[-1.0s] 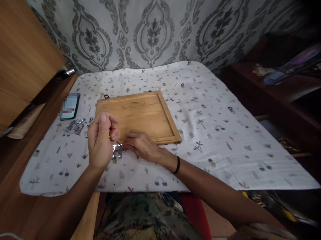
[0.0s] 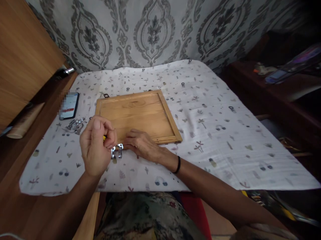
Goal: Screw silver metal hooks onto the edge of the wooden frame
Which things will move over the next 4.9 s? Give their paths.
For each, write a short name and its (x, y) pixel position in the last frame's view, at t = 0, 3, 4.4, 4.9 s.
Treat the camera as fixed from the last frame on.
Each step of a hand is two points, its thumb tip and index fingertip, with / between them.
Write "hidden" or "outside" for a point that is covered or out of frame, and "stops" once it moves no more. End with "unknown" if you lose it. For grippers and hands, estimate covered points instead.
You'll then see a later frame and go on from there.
left hand: (101, 116)/(111, 133) (120, 116)/(121, 131) (117, 118)/(122, 135) (114, 111)/(119, 127)

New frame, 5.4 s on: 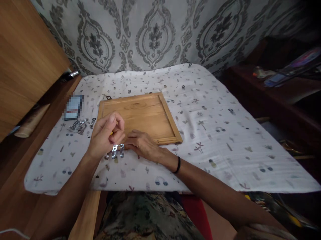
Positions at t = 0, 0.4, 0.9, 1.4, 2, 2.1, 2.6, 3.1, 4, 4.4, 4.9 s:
yellow-handled screwdriver: (112, 135) (97, 133) (105, 134) (107, 136) (110, 134) (111, 134) (114, 132) (110, 131) (51, 135) (44, 153) (60, 148)
left hand: (118, 114)/(120, 130) (95, 109)/(102, 126) (103, 113)/(110, 129) (106, 115)/(112, 131) (124, 120)/(123, 133) (124, 121)/(122, 133) (115, 111)/(119, 126) (115, 114)/(119, 128) (40, 112)/(52, 127) (78, 126)/(80, 129) (80, 128)/(85, 130)
right hand: (123, 145)/(125, 149) (122, 147)/(126, 148) (123, 146)/(126, 148) (123, 146)/(125, 148) (123, 146)/(124, 148) (123, 145)/(125, 148) (124, 145)/(126, 148) (124, 145)/(125, 148) (124, 139)/(123, 140) (123, 131)/(121, 129) (114, 136)/(115, 137)

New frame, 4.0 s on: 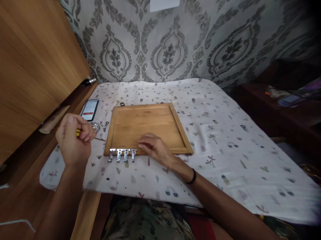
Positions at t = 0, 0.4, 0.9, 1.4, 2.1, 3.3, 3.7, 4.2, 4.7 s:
yellow-handled screwdriver: (81, 133) (63, 149) (74, 146) (86, 147) (112, 148) (112, 144) (122, 145) (102, 139) (106, 138)
silver metal hook: hidden hidden hidden (124, 138) (133, 140) (133, 148) (138, 156) (143, 155) (144, 153)
left hand: (76, 112)/(83, 126) (94, 128)/(95, 130) (94, 129)/(98, 131) (118, 137)/(122, 140) (124, 140)/(128, 141) (131, 153)/(135, 148) (132, 152)/(141, 144) (131, 145)/(135, 150) (128, 146)/(138, 151)
right hand: (137, 144)/(135, 145) (138, 137)/(135, 135) (128, 140)/(127, 141) (125, 142)/(122, 137) (135, 140)/(136, 144) (138, 157)/(138, 158) (137, 167)/(139, 170) (138, 162)/(141, 167) (141, 160)/(143, 163)

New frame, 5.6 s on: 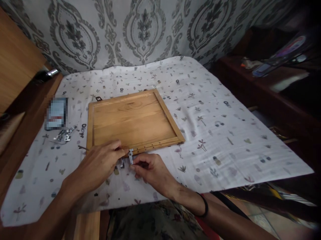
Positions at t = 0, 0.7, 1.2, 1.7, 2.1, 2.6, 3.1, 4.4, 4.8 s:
yellow-handled screwdriver: (84, 149) (83, 149) (82, 151) (82, 152) (81, 153) (83, 152) (82, 154) (79, 167) (81, 166)
left hand: (115, 155)/(126, 156) (112, 158)/(126, 156) (113, 160)/(126, 155) (113, 159)/(126, 156) (111, 160)/(127, 156) (111, 159)/(127, 157) (118, 159)/(126, 155) (125, 166)/(121, 158) (127, 164)/(125, 155)
right hand: (131, 167)/(131, 171) (134, 163)/(132, 162) (138, 157)/(131, 153) (136, 160)/(130, 153) (136, 160)/(130, 153) (138, 158)/(130, 154) (138, 158)/(130, 155) (138, 158)/(130, 155) (136, 160)/(130, 154)

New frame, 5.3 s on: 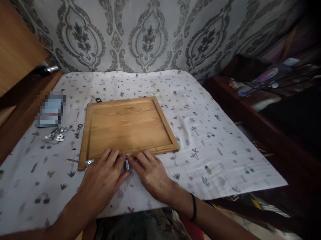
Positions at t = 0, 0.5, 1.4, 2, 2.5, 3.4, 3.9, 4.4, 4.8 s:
yellow-handled screwdriver: (82, 163) (82, 164) (82, 164) (83, 164) (81, 164) (62, 175) (54, 176) (22, 176) outside
left hand: (126, 166)/(124, 156) (123, 167)/(124, 157) (124, 165)/(124, 155) (123, 166)/(124, 155) (124, 169)/(124, 156) (84, 168)/(84, 164) (76, 168)/(77, 164) (41, 144)/(49, 144) (53, 139)/(59, 136)
right hand: (131, 165)/(126, 158) (163, 146)/(160, 134) (137, 170)/(136, 178) (137, 170)/(134, 176) (138, 166)/(128, 154) (139, 166)/(129, 156) (139, 164)/(128, 156) (141, 162)/(129, 157) (143, 163)/(129, 156)

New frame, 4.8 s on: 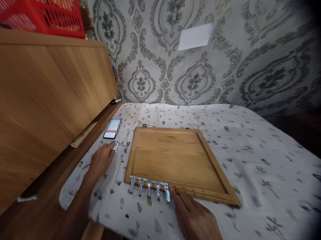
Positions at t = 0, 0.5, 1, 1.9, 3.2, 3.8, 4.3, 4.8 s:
yellow-handled screwdriver: (87, 165) (101, 156) (102, 153) hidden (172, 171) stops
small screw: hidden hidden hidden hidden hidden (169, 178) (168, 183) (168, 186)
left hand: (112, 149)/(115, 148) (122, 151)/(125, 153) (130, 153)/(128, 146) (145, 148)/(149, 150) (172, 161)/(175, 160) (170, 176)/(167, 178) (166, 181)/(166, 184) (166, 182)/(166, 186)
right hand: (186, 203)/(170, 188) (186, 203)/(170, 189) (188, 205)/(169, 187) (187, 201)/(169, 188) (178, 200)/(169, 188) stops

